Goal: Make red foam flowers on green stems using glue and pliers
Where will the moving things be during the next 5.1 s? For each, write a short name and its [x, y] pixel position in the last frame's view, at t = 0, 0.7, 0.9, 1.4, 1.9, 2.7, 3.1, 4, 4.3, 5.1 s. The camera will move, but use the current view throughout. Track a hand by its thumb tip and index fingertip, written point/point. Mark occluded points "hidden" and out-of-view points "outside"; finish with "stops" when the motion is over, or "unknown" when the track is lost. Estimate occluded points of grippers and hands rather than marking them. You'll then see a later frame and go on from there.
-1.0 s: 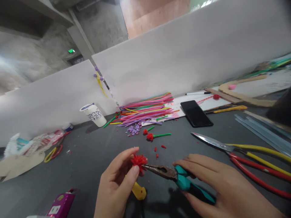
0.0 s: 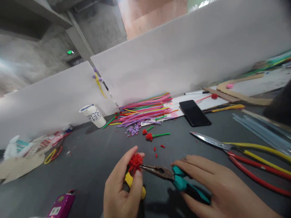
red spiky flower on green stem: [135, 162] [135, 162] [136, 162] [136, 162] [136, 161] [137, 162] [137, 165] [138, 165] [134, 165] [135, 174]
left hand: [137, 165]/[137, 149] [135, 163]/[138, 152] [135, 163]/[138, 152] [136, 164]/[138, 149] [136, 163]/[139, 150] [138, 165]/[139, 150] [137, 169]/[141, 152] [138, 168]/[142, 153] [135, 165]/[139, 153] [138, 178]/[143, 168]
right hand: [189, 179]/[171, 173] [190, 178]/[171, 164] [190, 179]/[171, 166] [186, 179]/[171, 174] [191, 179]/[172, 167] [187, 179]/[169, 169] [186, 191]/[175, 195] [187, 180]/[169, 168] [192, 178]/[172, 160] [193, 180]/[172, 172]

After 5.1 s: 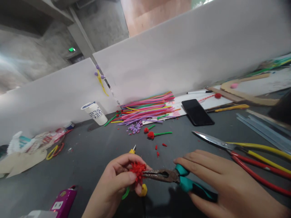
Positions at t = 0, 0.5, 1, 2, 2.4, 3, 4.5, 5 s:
red spiky flower on green stem: [138, 171] [138, 171] [140, 180] [139, 174] [137, 168] [139, 168] [138, 165] [138, 163]
teal-handled needle-nose pliers: [179, 177] [179, 177] [182, 188] [181, 181] [184, 181] [180, 177] [182, 176] [181, 174]
left hand: [141, 175]/[146, 165] [140, 175]/[146, 165] [139, 188]/[148, 174] [138, 175]/[144, 165] [134, 165]/[141, 161] [141, 169]/[143, 161] [142, 170]/[138, 158] [141, 167]/[138, 159]
right hand: [196, 178]/[174, 169] [196, 178]/[175, 168] [191, 199]/[192, 205] [195, 179]/[175, 165] [198, 184]/[180, 178] [193, 182]/[188, 187] [197, 178]/[177, 164] [196, 174]/[176, 164]

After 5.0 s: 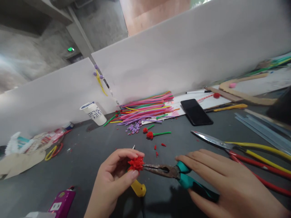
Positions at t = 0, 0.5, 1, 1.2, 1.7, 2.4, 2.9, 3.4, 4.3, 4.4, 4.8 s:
teal-handled needle-nose pliers: [180, 174] [178, 174] [177, 183] [178, 183] [177, 175] [180, 174] [179, 171] [178, 170] [177, 167] stops
left hand: [139, 168]/[136, 159] [139, 169]/[138, 160] [140, 171]/[137, 160] [141, 173]/[137, 160] [140, 171]/[140, 158] [138, 167]/[133, 159] [139, 166]/[136, 161] [141, 165]/[136, 158] [137, 163]/[137, 152] stops
right hand: [194, 174]/[175, 164] [192, 174]/[174, 168] [191, 193]/[180, 195] [190, 195]/[182, 198] [193, 174]/[176, 172] [194, 175]/[174, 168] [194, 174]/[175, 166] [195, 172]/[176, 162] [188, 169]/[176, 160] stops

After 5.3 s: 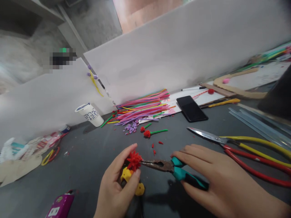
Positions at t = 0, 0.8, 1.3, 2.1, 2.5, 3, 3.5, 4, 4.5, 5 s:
red spiky flower on green stem: [134, 161] [135, 164] [136, 171] [136, 176] [135, 173] [130, 164] [137, 161] [138, 159] [138, 159] [138, 166]
teal-handled needle-nose pliers: [173, 168] [175, 169] [179, 176] [176, 175] [177, 171] [180, 167] [177, 167] [176, 166] [174, 166] [176, 172]
left hand: [136, 167]/[134, 148] [138, 168]/[141, 156] [140, 179]/[142, 159] [139, 184]/[143, 163] [138, 183]/[139, 161] [128, 163]/[132, 151] [135, 160]/[138, 153] [135, 160]/[140, 154] [137, 159]/[139, 151] [140, 164]/[140, 155]
right hand: [189, 169]/[175, 168] [188, 169]/[172, 163] [190, 181]/[186, 192] [185, 173]/[170, 164] [189, 171]/[172, 156] [190, 168]/[173, 156] [189, 171]/[173, 158] [187, 171]/[173, 158] [185, 168]/[172, 160] [188, 175]/[182, 182]

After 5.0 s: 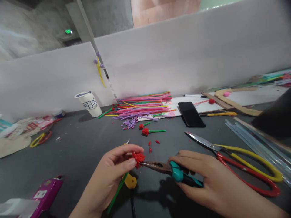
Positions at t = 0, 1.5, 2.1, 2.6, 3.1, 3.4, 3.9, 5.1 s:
red spiky flower on green stem: [137, 159] [137, 157] [130, 159] [137, 151] [131, 147] [122, 151] [120, 151] [123, 153]
teal-handled needle-nose pliers: [172, 170] [165, 152] [143, 146] [154, 150] [176, 146] [183, 160] [174, 159] [173, 160]
left hand: [140, 157]/[140, 149] [135, 159]/[135, 150] [132, 167]/[122, 156] [136, 152]/[134, 130] [131, 155]/[132, 135] [118, 157]/[123, 140] [115, 157]/[121, 145] [117, 159]/[123, 144]
right hand: [183, 174]/[177, 179] [164, 176]/[157, 162] [135, 168]/[132, 149] [148, 162]/[142, 143] [180, 158]/[163, 141] [200, 165]/[177, 141] [191, 161]/[171, 146] [189, 159]/[171, 147]

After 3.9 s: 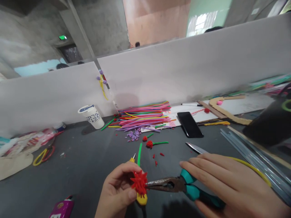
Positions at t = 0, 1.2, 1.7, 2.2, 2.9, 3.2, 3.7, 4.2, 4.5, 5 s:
red spiky flower on green stem: [140, 181] [142, 182] [144, 181] [145, 181] [148, 181] [146, 177] [148, 176] [151, 180] [151, 179] [147, 177]
teal-handled needle-nose pliers: [185, 185] [184, 185] [185, 183] [186, 185] [182, 186] [180, 182] [184, 181] [185, 182] [184, 182] [191, 184]
left hand: [139, 191]/[137, 172] [140, 191]/[138, 171] [142, 190]/[143, 170] [147, 183]/[145, 167] [155, 187]/[149, 174] [152, 181]/[149, 169] [153, 179]/[148, 166] [156, 182]/[151, 169] [155, 180]/[149, 169] [151, 177]/[141, 169]
right hand: [199, 186]/[181, 173] [197, 184]/[181, 173] [197, 180]/[182, 167] [200, 188]/[184, 169] [196, 189]/[191, 191] [191, 182]/[181, 173] [196, 179]/[182, 166] [196, 182]/[183, 166] [196, 183]/[182, 165] [211, 184]/[198, 185]

